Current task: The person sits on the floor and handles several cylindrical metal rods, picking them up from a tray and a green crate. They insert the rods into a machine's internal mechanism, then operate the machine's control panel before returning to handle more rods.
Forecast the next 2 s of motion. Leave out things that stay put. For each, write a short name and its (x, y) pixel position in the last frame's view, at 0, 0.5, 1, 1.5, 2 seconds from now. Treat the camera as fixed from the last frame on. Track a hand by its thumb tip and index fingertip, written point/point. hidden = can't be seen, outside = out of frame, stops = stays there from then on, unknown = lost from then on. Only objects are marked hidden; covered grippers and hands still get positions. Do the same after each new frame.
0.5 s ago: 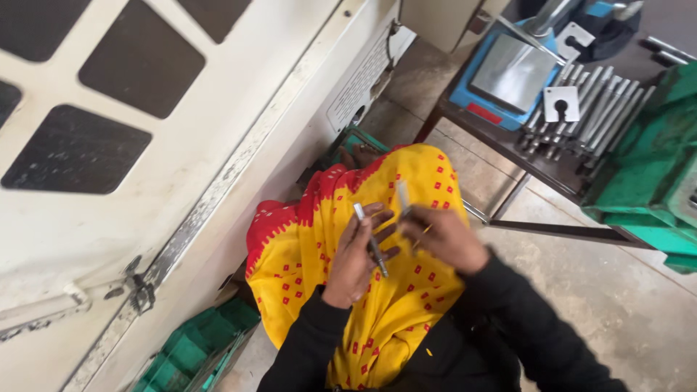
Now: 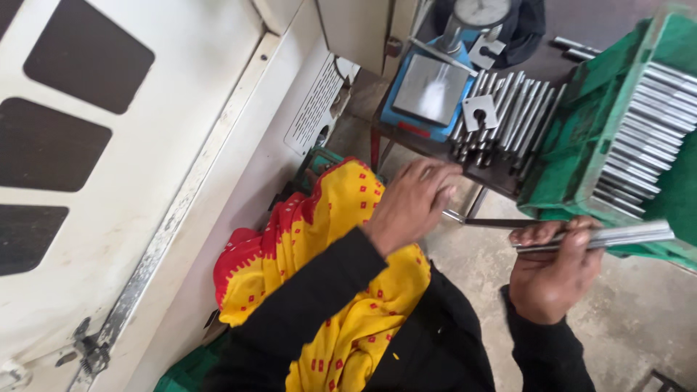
steel rod: (596, 242) (478, 229) (485, 210) (370, 243) (312, 298)
steel rod: (599, 232) (487, 231) (493, 214) (380, 241) (331, 283)
square slotted metal gauge plate: (479, 113) (490, 97) (487, 122) (331, 261) (290, 310)
left hand: (453, 192)/(455, 173) (479, 114)/(481, 107) (468, 136)/(469, 122) (327, 261)/(338, 253) (293, 284)/(312, 285)
right hand: (568, 235)/(554, 233) (479, 225)/(469, 223) (471, 214)/(469, 207) (361, 262)/(358, 255) (327, 304)/(321, 295)

